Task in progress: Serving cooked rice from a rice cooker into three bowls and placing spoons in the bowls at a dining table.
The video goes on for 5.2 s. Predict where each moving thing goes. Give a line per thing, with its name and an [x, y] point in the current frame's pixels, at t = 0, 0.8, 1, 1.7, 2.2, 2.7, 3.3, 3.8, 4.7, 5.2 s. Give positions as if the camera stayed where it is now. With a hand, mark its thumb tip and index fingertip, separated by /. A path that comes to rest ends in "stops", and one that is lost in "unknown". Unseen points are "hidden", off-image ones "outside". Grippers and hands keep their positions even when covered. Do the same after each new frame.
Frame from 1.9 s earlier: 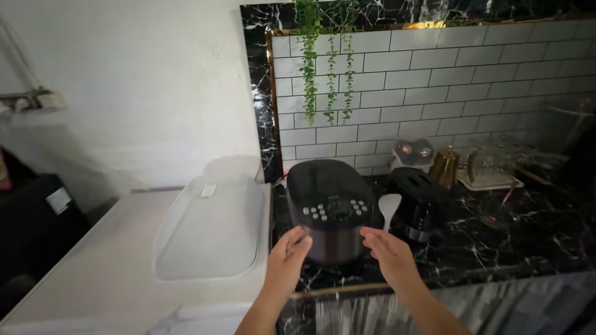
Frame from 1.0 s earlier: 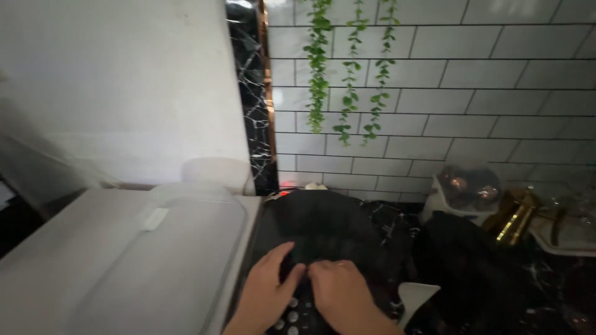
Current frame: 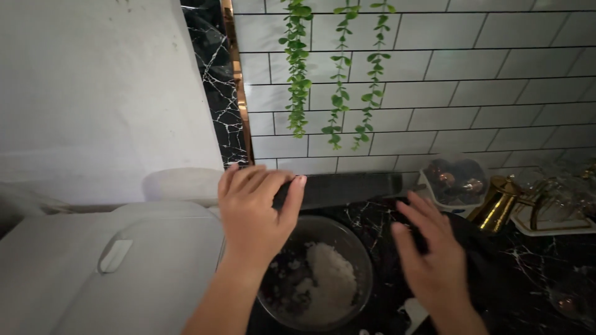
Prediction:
black rice cooker lid: [321, 191] [168, 161] stops
left hand: [298, 178]/[291, 180] [287, 215]/[246, 180] [299, 229]/[277, 199] [501, 324]/[475, 274] outside unknown
right hand: [396, 231]/[399, 208] [479, 325]/[468, 314] [411, 323]/[427, 306] outside outside unknown

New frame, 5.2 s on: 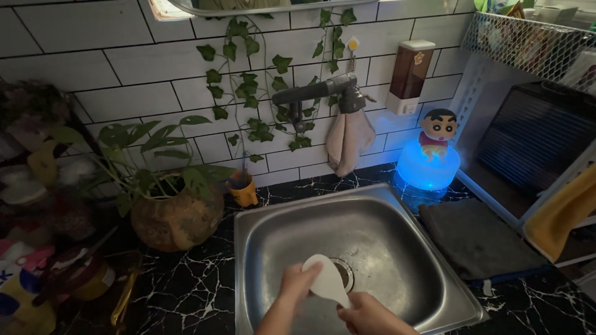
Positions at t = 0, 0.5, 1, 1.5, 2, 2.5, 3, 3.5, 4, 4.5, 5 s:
white rice paddle: [330, 283] [325, 305] [347, 248] [179, 262] outside hidden hidden hidden hidden hidden hidden
left hand: [318, 267]/[317, 269] [316, 285]/[312, 280] [294, 284]/[293, 296] outside unknown
right hand: [342, 314]/[340, 318] [350, 334]/[342, 326] [344, 285]/[344, 279] [181, 294]/[180, 312] outside unknown

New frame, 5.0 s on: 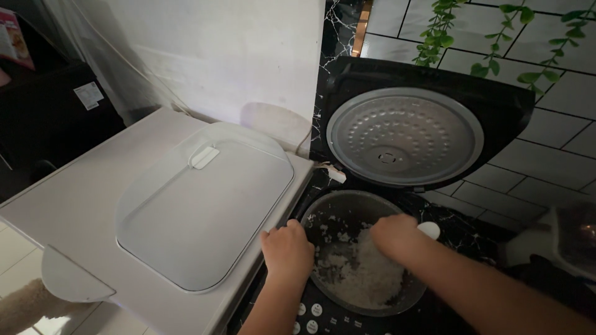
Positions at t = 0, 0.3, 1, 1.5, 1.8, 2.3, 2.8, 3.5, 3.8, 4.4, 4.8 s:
white rice paddle: [374, 253] [376, 258] [370, 280] [335, 278] [369, 264] [367, 279] [341, 282] [338, 272] [378, 229] [371, 264] [374, 252]
left hand: [299, 243]/[295, 240] [301, 245]/[296, 243] [296, 240]/[295, 242] [296, 240]/[293, 240] [295, 242]/[293, 243] [294, 237]/[292, 238] stops
right hand: [386, 236]/[391, 239] [398, 259]/[401, 257] [389, 279]/[394, 276] [351, 278]/[354, 276] [384, 263]/[391, 256] [385, 286]/[383, 278] [358, 284]/[360, 279] [357, 265]/[367, 269] [396, 230]/[404, 239] [391, 268]/[398, 275] [392, 240]/[397, 249]

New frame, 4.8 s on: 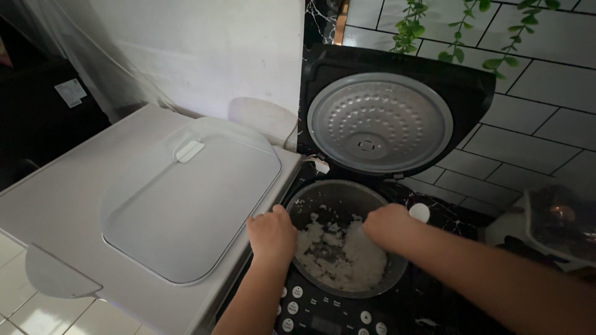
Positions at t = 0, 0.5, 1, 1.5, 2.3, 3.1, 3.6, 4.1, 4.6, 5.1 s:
white rice paddle: [361, 237] [355, 264] [355, 246] [343, 266] [322, 223] [318, 254] [311, 249] [314, 239] [314, 226] [358, 237]
left hand: [280, 223]/[279, 226] [281, 225]/[279, 225] [275, 223]/[276, 228] [277, 221]/[276, 224] [273, 219]/[266, 217] stops
right hand: [378, 226]/[383, 234] [373, 269]/[373, 263] [373, 237]/[379, 241] [363, 272]/[365, 265] [335, 225]/[340, 226] [336, 250]/[337, 248] [323, 249]/[318, 241] [335, 233]/[335, 237] [333, 225]/[335, 227] [367, 227]/[373, 229]

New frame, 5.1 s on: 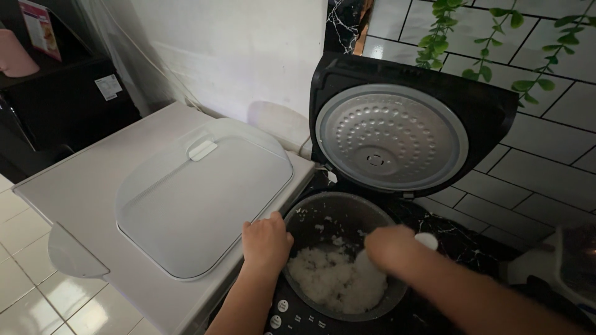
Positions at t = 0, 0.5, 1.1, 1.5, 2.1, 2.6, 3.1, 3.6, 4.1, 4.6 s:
white rice paddle: [369, 262] [349, 286] [329, 266] [318, 270] [342, 262] [346, 209] [297, 164] [50, 217] outside outside
dark inner pot of rice: [346, 256] [346, 256] [346, 256] [346, 256] [341, 251] [350, 239] [296, 231] [6, 321] outside outside
left hand: [282, 234]/[274, 231] [284, 234]/[275, 231] [284, 233]/[274, 228] [284, 232]/[274, 228] [282, 232]/[275, 237] [283, 208]/[273, 217] [190, 208]/[184, 209] outside outside outside
right hand: [380, 252]/[386, 254] [365, 288]/[360, 279] [349, 272]/[350, 265] [341, 271]/[338, 262] [383, 264]/[392, 242] [385, 227]/[399, 225] [351, 195]/[363, 188] [126, 237]/[161, 216] outside outside

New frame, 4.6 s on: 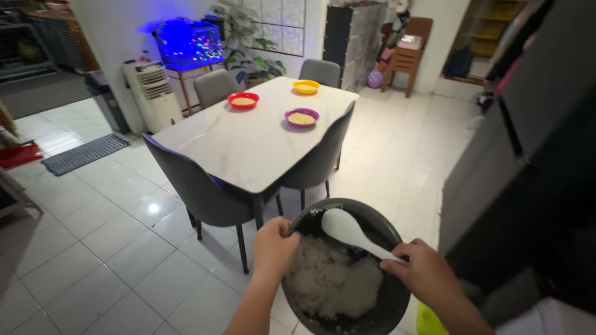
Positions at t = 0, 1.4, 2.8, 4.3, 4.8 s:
white rice paddle: [352, 233] [284, 136] [272, 147] stops
dark inner pot of rice: [345, 270] [284, 142] [275, 136] stops
left hand: [292, 235]/[289, 238] [257, 140]/[255, 142] [251, 137]/[249, 137] stops
right hand: [384, 265]/[393, 264] [302, 139]/[305, 139] [280, 143]/[280, 143] [280, 140]/[278, 144] [276, 140]/[274, 145]

